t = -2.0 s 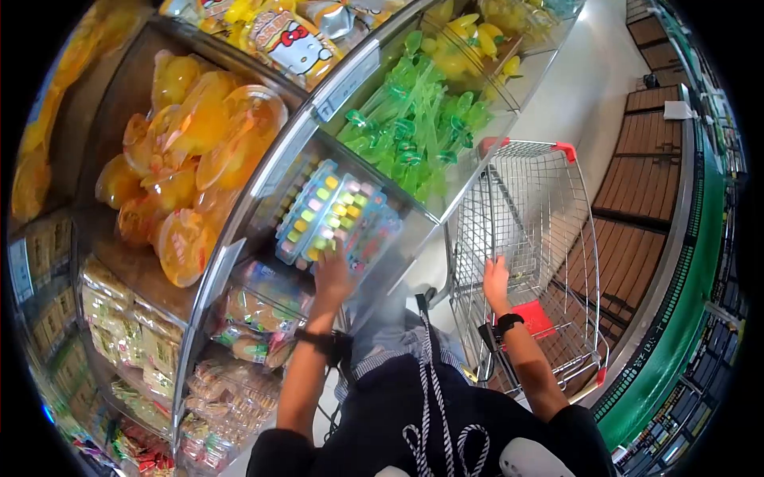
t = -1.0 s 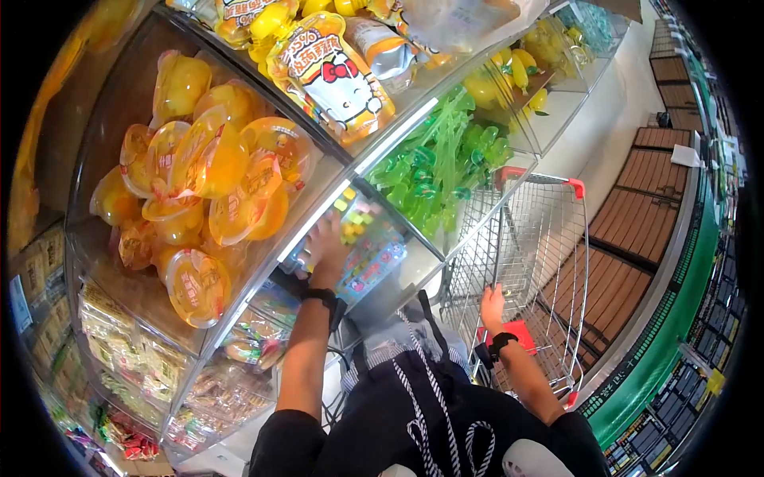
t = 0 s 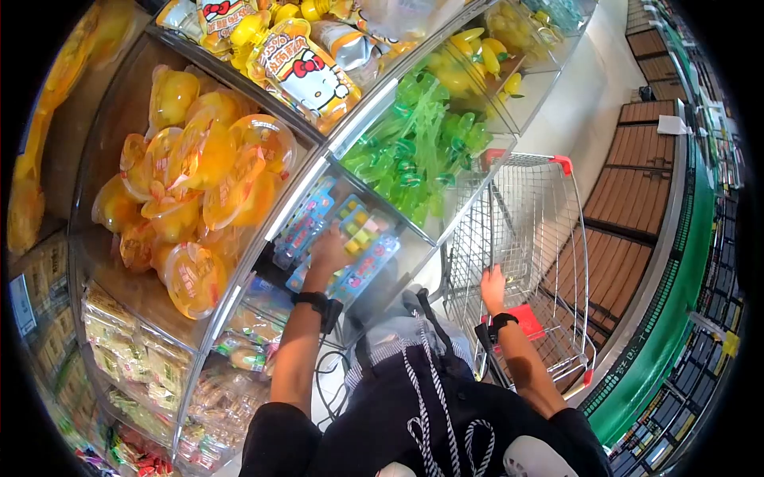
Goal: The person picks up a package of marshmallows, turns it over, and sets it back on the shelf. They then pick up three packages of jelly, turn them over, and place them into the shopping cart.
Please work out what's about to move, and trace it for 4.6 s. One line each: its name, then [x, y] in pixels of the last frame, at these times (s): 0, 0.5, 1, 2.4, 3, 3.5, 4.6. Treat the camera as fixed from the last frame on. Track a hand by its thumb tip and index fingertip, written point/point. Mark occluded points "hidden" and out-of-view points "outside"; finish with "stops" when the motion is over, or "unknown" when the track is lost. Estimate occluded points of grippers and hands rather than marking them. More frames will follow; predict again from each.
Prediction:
blue cartoon jelly strip pack: hidden [333, 270] [349, 306] [594, 332] [609, 342] [599, 341] hidden
blue cartoon jelly strip pack: hidden hidden [398, 272] [599, 335] [608, 340] [596, 338] [553, 337]
blue cartoon jelly strip pack: hidden hidden [425, 293] [596, 352] [607, 354] [598, 352] [592, 376]
left hand: [356, 259]/[334, 219] [342, 274]/[350, 253] [335, 312]/[392, 241] [610, 317]/[610, 309] [613, 343]/[616, 316] [605, 345]/[602, 319] [564, 343]/[559, 319]
right hand: [486, 270]/[490, 270] [454, 255]/[467, 234] [416, 299]/[408, 251] [587, 365]/[602, 325] [615, 356]/[617, 332] [613, 346]/[608, 321] [608, 377]/[610, 346]

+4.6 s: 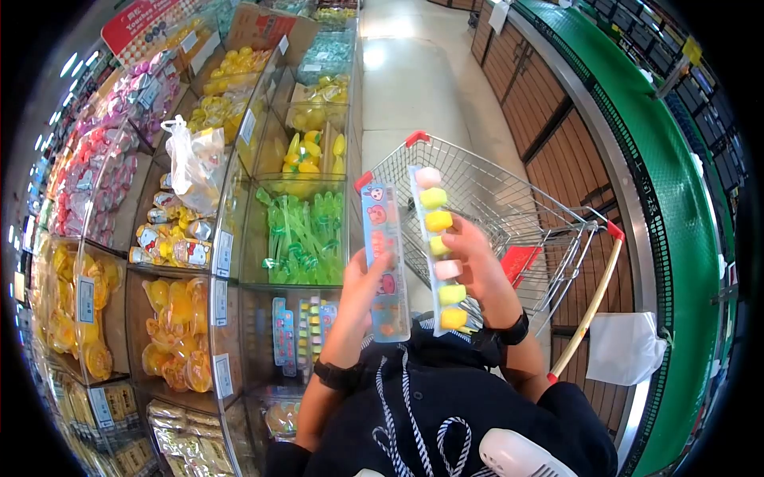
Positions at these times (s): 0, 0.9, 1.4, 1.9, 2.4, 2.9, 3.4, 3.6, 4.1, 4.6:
blue cartoon jelly strip pack: hidden [377, 249] [392, 260] [387, 289] [386, 268] [385, 243] [383, 216] [375, 211] [364, 212] [367, 220]
blue cartoon jelly strip pack: [384, 261] [368, 243] [371, 267] [382, 310] [375, 313] [408, 228] [384, 243] [371, 237] [369, 237] [370, 249]
blue cartoon jelly strip pack: [441, 249] [397, 251] [435, 254] [424, 251] [414, 261] [447, 231] [438, 232] [425, 242] [415, 245] [426, 251]
left hand: [387, 256]/[386, 248] [368, 245]/[377, 235] [377, 258]/[379, 243] [392, 328]/[395, 279] [387, 326]/[393, 283] [392, 281]/[388, 290] [377, 231]/[368, 207] [370, 228]/[365, 210] [370, 226]/[358, 208] [370, 238]/[361, 219]
right hand: [446, 234]/[433, 216] [400, 254]/[404, 214] [447, 231]/[428, 225] [449, 272]/[413, 243] [426, 298]/[410, 269] [454, 241]/[451, 216] [455, 268]/[443, 223] [438, 294]/[422, 247] [427, 300]/[413, 256] [456, 271]/[421, 241]

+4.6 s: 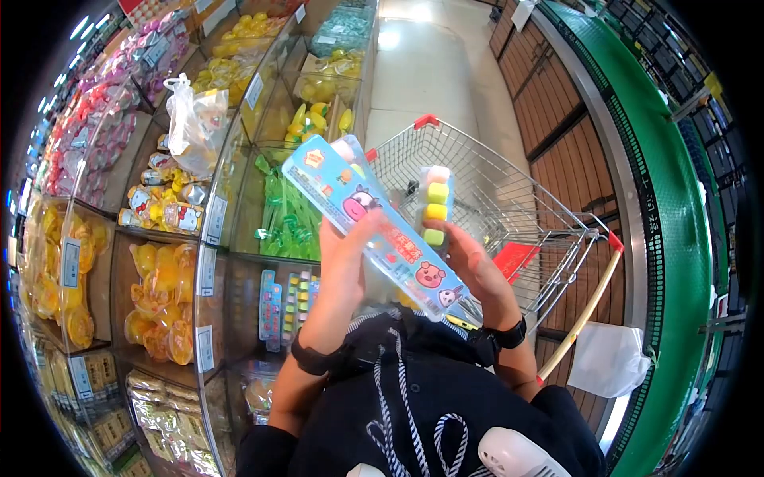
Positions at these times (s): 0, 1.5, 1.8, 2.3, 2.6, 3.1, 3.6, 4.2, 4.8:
blue cartoon jelly strip pack: [374, 196] [390, 246] [389, 245] [390, 247] [388, 247] [383, 236] [334, 255] [358, 244] [362, 248]
blue cartoon jelly strip pack: [374, 227] [430, 226] [435, 229] [435, 233] [433, 232] [439, 229] [441, 237] [412, 253] [413, 252]
left hand: [376, 214]/[367, 193] [382, 216]/[382, 216] [381, 218]/[380, 211] [362, 219]/[378, 213] [364, 227]/[376, 225] [385, 234]/[375, 219] [353, 269]/[365, 265] [390, 257]/[399, 245] [381, 258]/[398, 252]
right hand: [464, 260]/[427, 224] [431, 256]/[422, 230] [436, 263]/[426, 228] [436, 268]/[423, 230] [432, 268]/[422, 230] [449, 240]/[433, 225] [444, 258]/[442, 240] [403, 295]/[401, 263] [408, 294]/[398, 263]

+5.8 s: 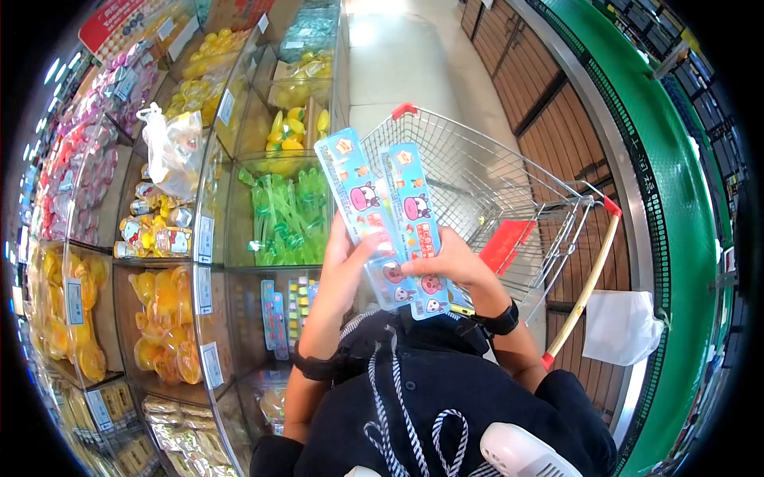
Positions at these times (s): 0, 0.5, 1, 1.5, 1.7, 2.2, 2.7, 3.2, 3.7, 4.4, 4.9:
blue cartoon jelly strip pack: [368, 219] [369, 226] [363, 223] [360, 224] [363, 224] [360, 219] [358, 225] [360, 227] [358, 225] [359, 226] [324, 222]
blue cartoon jelly strip pack: [415, 228] [409, 219] [405, 220] [404, 223] [405, 222] [408, 218] [409, 226] [408, 227] [407, 226] [406, 228] [370, 216]
left hand: [378, 235]/[362, 199] [394, 257]/[366, 209] [394, 253]/[358, 206] [387, 257]/[354, 207] [388, 259]/[356, 207] [390, 268]/[346, 205] [390, 279]/[343, 214] [388, 278]/[346, 215] [387, 278]/[346, 216] [386, 275]/[348, 214] [358, 263]/[313, 213]
right hand: [406, 266]/[401, 242] [413, 226]/[397, 226] [407, 224]/[391, 222] [398, 287]/[387, 229] [402, 282]/[388, 231] [402, 288]/[388, 233] [403, 302]/[386, 241] [398, 302]/[386, 244] [398, 304]/[386, 239] [396, 298]/[385, 243] [419, 242]/[408, 226]

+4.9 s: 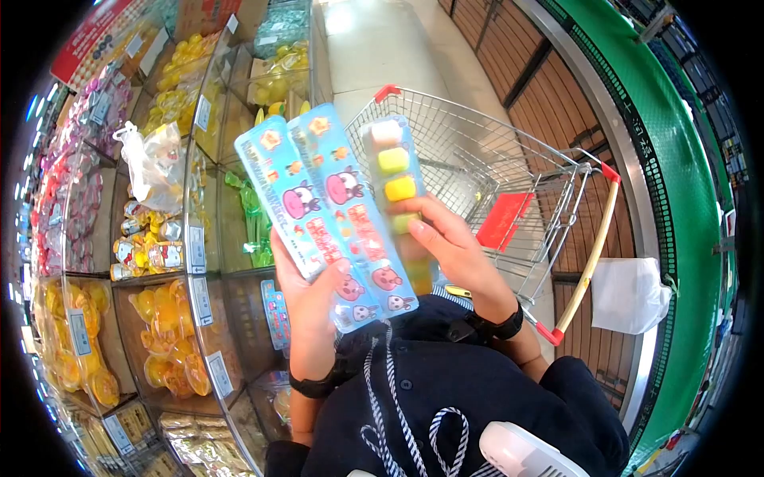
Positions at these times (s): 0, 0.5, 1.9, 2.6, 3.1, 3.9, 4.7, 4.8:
blue cartoon jelly strip pack: [304, 221] [299, 221] [317, 222] [320, 220] [305, 224] [313, 222] [322, 222] [322, 222]
blue cartoon jelly strip pack: [401, 204] [442, 201] [462, 154] [419, 173] [390, 188] [394, 186] [401, 183] [400, 184]
left hand: [344, 260]/[293, 212] [337, 259]/[288, 213] [350, 261]/[304, 211] [358, 259]/[305, 210] [348, 256]/[290, 213] [354, 259]/[299, 213] [354, 256]/[309, 212] [352, 253]/[309, 211]
right hand: [408, 231]/[395, 214] [461, 206]/[424, 168] [460, 203]/[492, 144] [433, 225]/[434, 166] [408, 239]/[407, 182] [406, 236]/[412, 177] [412, 226]/[416, 173] [413, 223]/[414, 174]

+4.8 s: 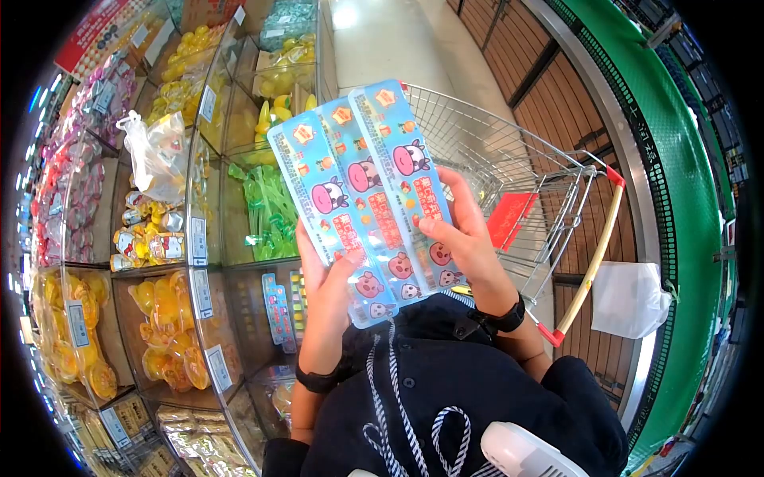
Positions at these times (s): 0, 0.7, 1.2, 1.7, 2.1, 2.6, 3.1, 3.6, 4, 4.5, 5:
blue cartoon jelly strip pack: [330, 216] [329, 219] [324, 220] stops
right hand: [423, 219]/[425, 170] [422, 220]/[423, 172] [421, 227]/[424, 176] [423, 229]/[425, 174] [421, 229]/[424, 174] [419, 226]/[421, 173] [417, 226]/[419, 173] [419, 235]/[420, 181] stops

